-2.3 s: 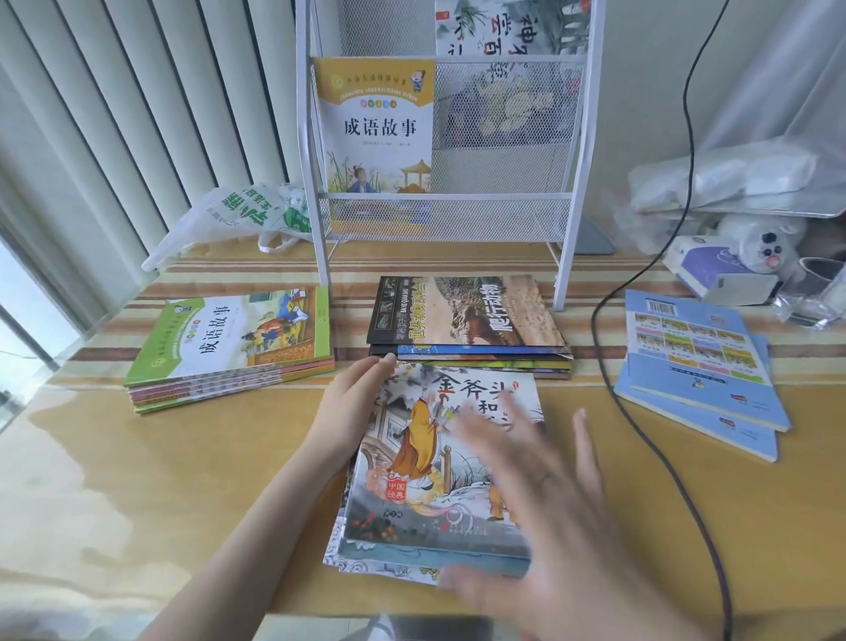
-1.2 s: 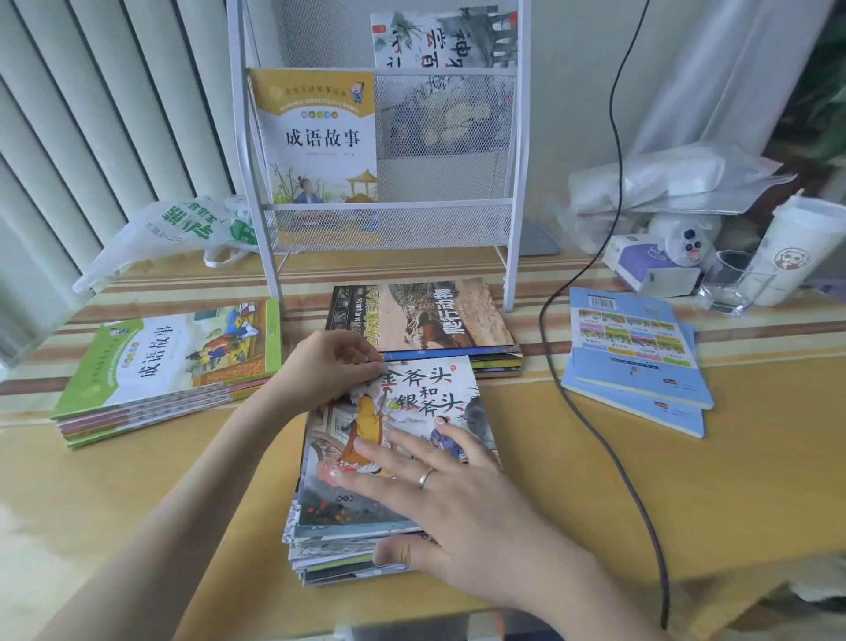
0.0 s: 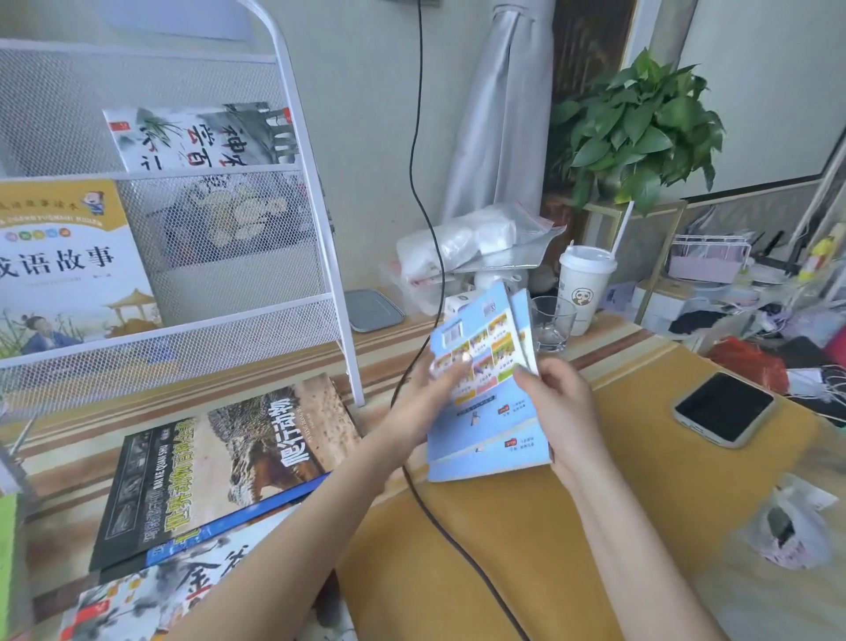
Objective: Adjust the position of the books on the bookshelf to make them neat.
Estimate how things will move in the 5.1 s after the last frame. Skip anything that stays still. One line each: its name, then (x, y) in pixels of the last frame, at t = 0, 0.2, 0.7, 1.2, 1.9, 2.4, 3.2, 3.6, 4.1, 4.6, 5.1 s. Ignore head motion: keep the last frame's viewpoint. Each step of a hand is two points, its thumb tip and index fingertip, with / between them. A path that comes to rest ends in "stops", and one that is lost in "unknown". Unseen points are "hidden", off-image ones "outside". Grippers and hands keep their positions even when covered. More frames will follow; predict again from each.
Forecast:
light blue idiom books: (484, 383) (473, 357) (491, 373) (488, 382) (515, 391) (408, 401) outside outside outside outside outside
stack of idiom books with green cover: (7, 562) (7, 562) (7, 562) (7, 562) (7, 562) (7, 562) (7, 562) (7, 562) (7, 562) outside outside
left hand: (473, 365)/(451, 354) (449, 367)/(436, 370) (449, 366)/(446, 346) (441, 348)/(459, 329) (513, 393)/(495, 374) (393, 343)/(362, 349) outside outside outside outside outside
right hand: (511, 369)/(523, 385) (517, 346)/(524, 371) (559, 340)/(534, 339) (529, 382)/(527, 391) (529, 382)/(537, 373) (447, 344)/(442, 360) outside outside outside outside outside

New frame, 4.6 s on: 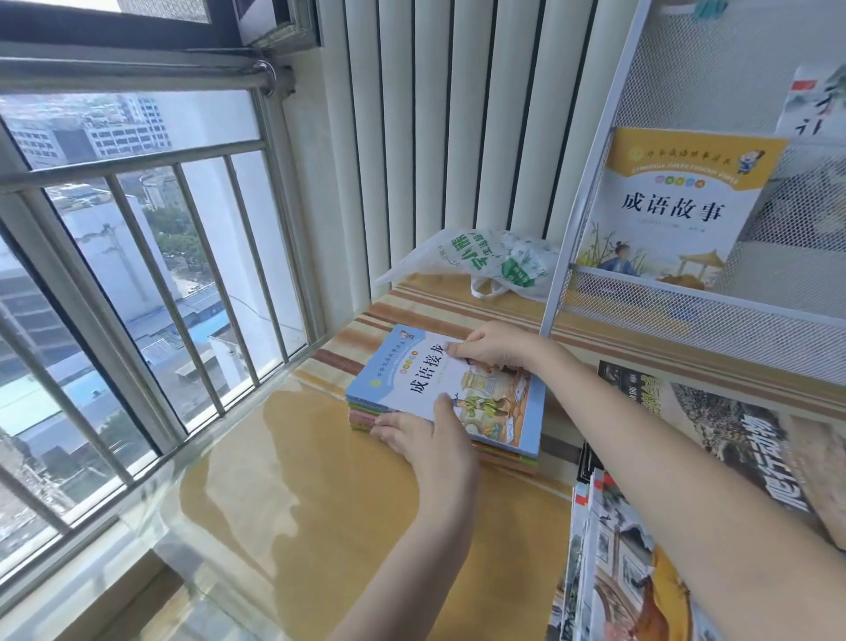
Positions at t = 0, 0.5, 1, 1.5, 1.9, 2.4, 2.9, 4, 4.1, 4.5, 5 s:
light blue idiom books: (447, 390) (459, 411) (472, 403) (504, 476) (493, 410) (465, 425) (443, 414) (483, 475) stops
stack of idiom books with green cover: (410, 430) (476, 489) (386, 315) (485, 285) (479, 268) (465, 507) (453, 476) (493, 493) stops
yellow idiom story book: (671, 218) (671, 218) (671, 218) (671, 218) (671, 218) (671, 218) (671, 218) (621, 189) (593, 194) (496, 249) (444, 380)
left hand: (436, 398)/(384, 413) (403, 359)/(384, 375) (442, 317)/(416, 319) (406, 256)/(416, 255) (457, 347)/(429, 330) (443, 401)/(456, 425) (455, 423)/(436, 493) (591, 269)/(510, 217) (592, 241)/(512, 193) (440, 232)/(435, 227) (381, 366)/(344, 350)
right hand: (439, 343)/(475, 362) (472, 344)/(499, 358) (500, 286)/(495, 325) (520, 244)/(500, 244) (497, 330)/(487, 317) (431, 333)/(461, 345) (414, 357)/(465, 364) (665, 110)/(675, 107) (622, 119)/(628, 115) (553, 154)/(580, 88) (476, 334)/(468, 322)

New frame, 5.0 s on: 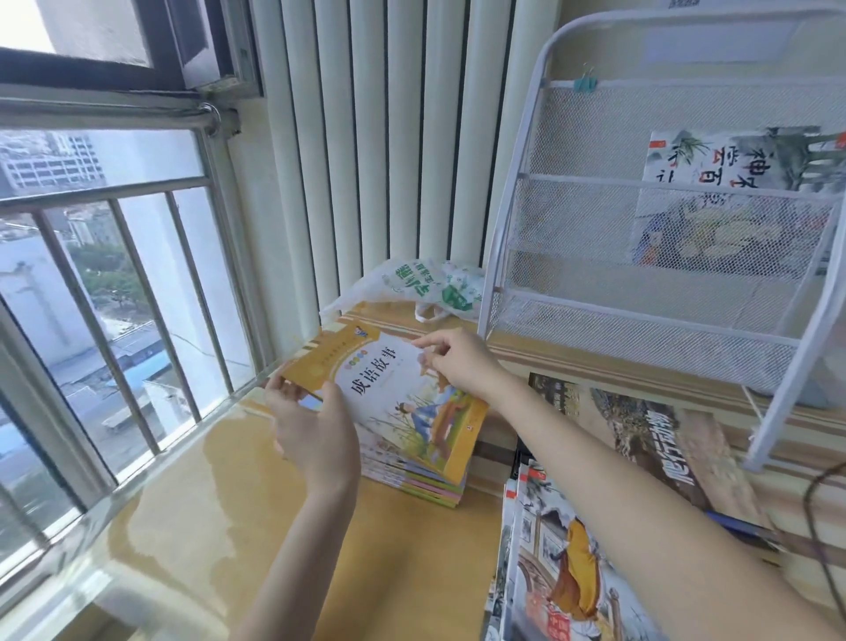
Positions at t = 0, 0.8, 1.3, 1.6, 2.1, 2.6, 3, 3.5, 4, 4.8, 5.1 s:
yellow idiom story book: (386, 394) (392, 409) (393, 409) (432, 409) stops
bunch of picture books with Shennong cover: (738, 201) (738, 201) (738, 201) (738, 201) (738, 201) (738, 201) (725, 200) (719, 202) (712, 178) (757, 38) (736, 157)
left hand: (326, 385)/(290, 372) (295, 380)/(316, 398) (279, 389)/(308, 392) (310, 380)/(302, 365) (618, 478)/(594, 488) (661, 315)/(658, 322) (689, 155)/(686, 123) (676, 170)/(665, 122) (695, 144)/(682, 161) outside (738, 26)/(710, 89)
right hand: (417, 352)/(409, 341) (429, 360)/(423, 374) (417, 357)/(412, 346) (495, 364)/(487, 355) (602, 455)/(592, 460) (694, 332)/(679, 321) (753, 167)/(737, 141) (706, 167)/(740, 116) (739, 122)/(768, 113) outside outside

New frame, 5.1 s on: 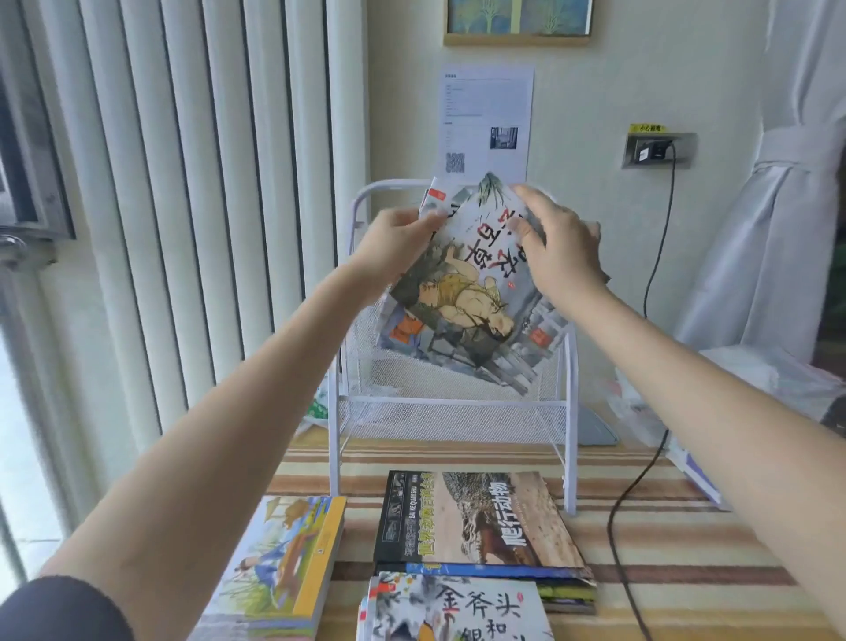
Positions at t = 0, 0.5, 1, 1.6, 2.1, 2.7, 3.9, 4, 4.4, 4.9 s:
bunch of picture books with Shennong cover: (476, 284) (499, 486) (480, 549) (475, 552) (478, 514) (460, 525) outside outside outside outside
stack of picture books with golden axe cover: (456, 615) (456, 615) (456, 615) (456, 615) (456, 615) (456, 615) (456, 615) (456, 615) (456, 615) outside
left hand: (445, 212)/(445, 245) (443, 440)/(439, 467) (413, 462)/(431, 486) (421, 476)/(412, 498) (432, 449)/(420, 480) (431, 446)/(426, 486) (411, 622)/(379, 573) (409, 620)/(390, 586) (387, 602)/(379, 600) (444, 612)/(402, 600)
right hand: (513, 213)/(510, 182) (483, 405)/(458, 395) (422, 543)/(388, 474) (514, 508)/(521, 510) (520, 453)/(533, 444) (513, 447)/(496, 444) (511, 603)/(526, 574) (496, 616)/(532, 571) (493, 640)/(533, 581) outside/(534, 589)

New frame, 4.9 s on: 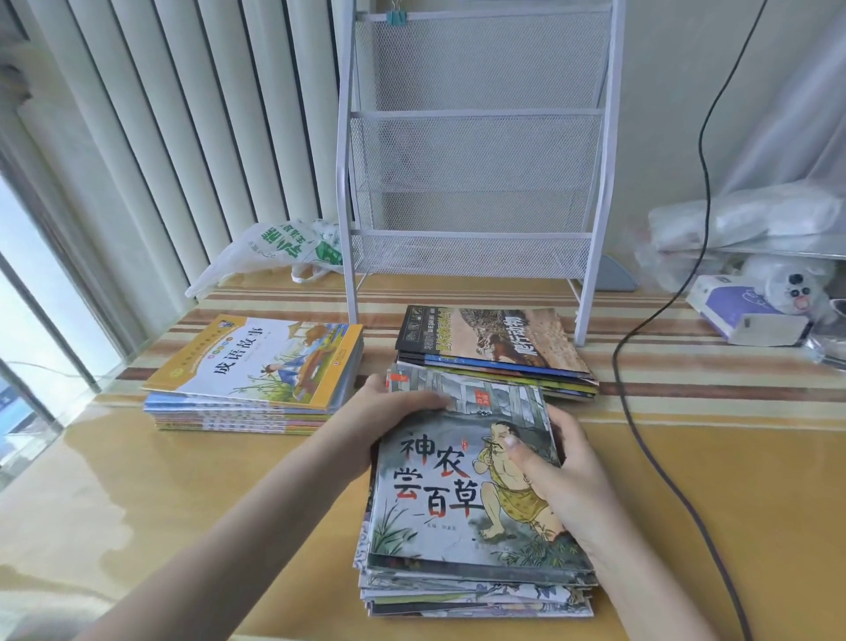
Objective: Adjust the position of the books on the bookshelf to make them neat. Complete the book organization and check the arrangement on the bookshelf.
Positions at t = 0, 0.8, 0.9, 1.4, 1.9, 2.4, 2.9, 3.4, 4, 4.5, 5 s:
bunch of picture books with Shennong cover: (473, 473) (496, 399) (490, 403) (477, 445) (481, 445) (477, 455) (489, 457) (485, 454) (489, 441) (517, 472) (524, 465)
stack of picture books with golden axe cover: (476, 591) (493, 278) (487, 283) (469, 331) (486, 334) (470, 337) (484, 343) (480, 325) (442, 316) (493, 546) (501, 562)
left hand: (453, 405)/(416, 400) (464, 344)/(406, 287) (458, 351)/(405, 276) (406, 300)/(409, 322) (419, 352)/(410, 350) (388, 302)/(426, 290) (400, 338)/(419, 319) (414, 332)/(432, 313) (459, 389)/(425, 397) (516, 578)/(502, 532) (486, 567)/(492, 570)
right hand: (501, 431)/(536, 393) (546, 370)/(561, 327) (530, 376)/(557, 325) (574, 291)/(531, 309) (569, 342)/(580, 315) (564, 322)/(544, 296) (554, 326)/(548, 312) (570, 331)/(537, 325) (512, 350)/(513, 364) (456, 397)/(474, 379) (460, 400)/(470, 364)

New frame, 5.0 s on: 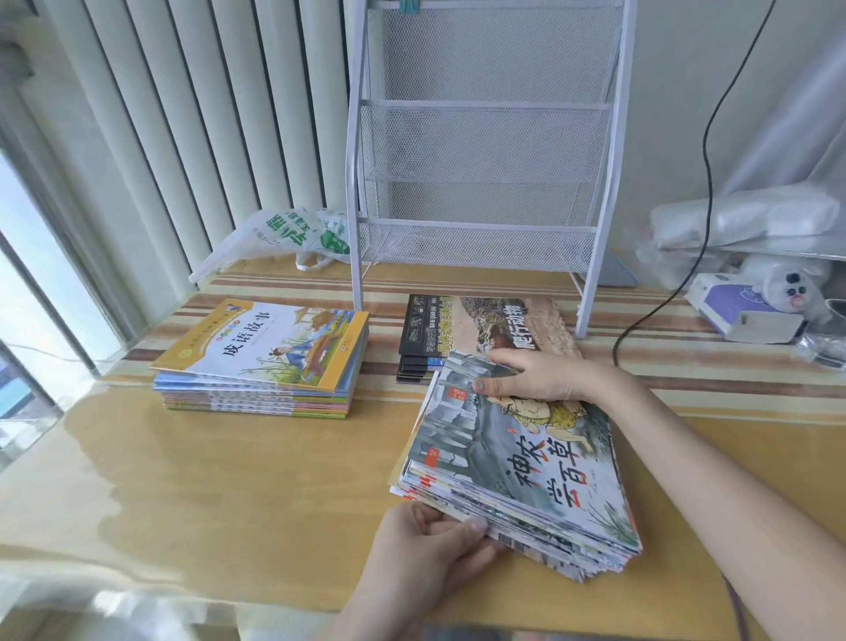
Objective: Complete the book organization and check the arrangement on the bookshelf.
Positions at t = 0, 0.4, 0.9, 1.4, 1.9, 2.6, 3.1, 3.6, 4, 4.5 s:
light blue idiom books: (245, 387) (245, 387) (245, 387) (245, 387) (245, 387) (245, 387) (285, 415) (279, 424) (258, 220) (280, 205)
stack of idiom books with green cover: (254, 404) (254, 404) (254, 404) (254, 404) (254, 404) (254, 404) (284, 439) (282, 446) (197, 263) (276, 195)
yellow idiom story book: (264, 342) (264, 342) (264, 342) (264, 342) (264, 342) (272, 347) (322, 366) (326, 371) (323, 321) (326, 303)
bunch of picture books with Shennong cover: (525, 452) (532, 435) (524, 445) (526, 439) (504, 452) stops
stack of picture books with golden axe cover: (509, 531) (527, 577) (518, 578) (510, 576) (309, 431) stops
left hand: (490, 542)/(496, 544) (505, 534)/(485, 515) (471, 527)/(413, 462) (446, 402)/(455, 400) (381, 382)/(370, 322) (182, 341)/(152, 350) (200, 349)/(209, 349) (202, 345)/(212, 340) (265, 271)/(260, 281) (245, 193)/(255, 207)
right hand: (468, 384)/(476, 352) (463, 384)/(515, 389) (465, 396)/(489, 389) (600, 396)/(565, 402) (494, 329)/(512, 284) (276, 319)/(314, 337) (280, 302)/(307, 311) (275, 310)/(322, 323) (331, 256)/(334, 268) (335, 176)/(338, 192)

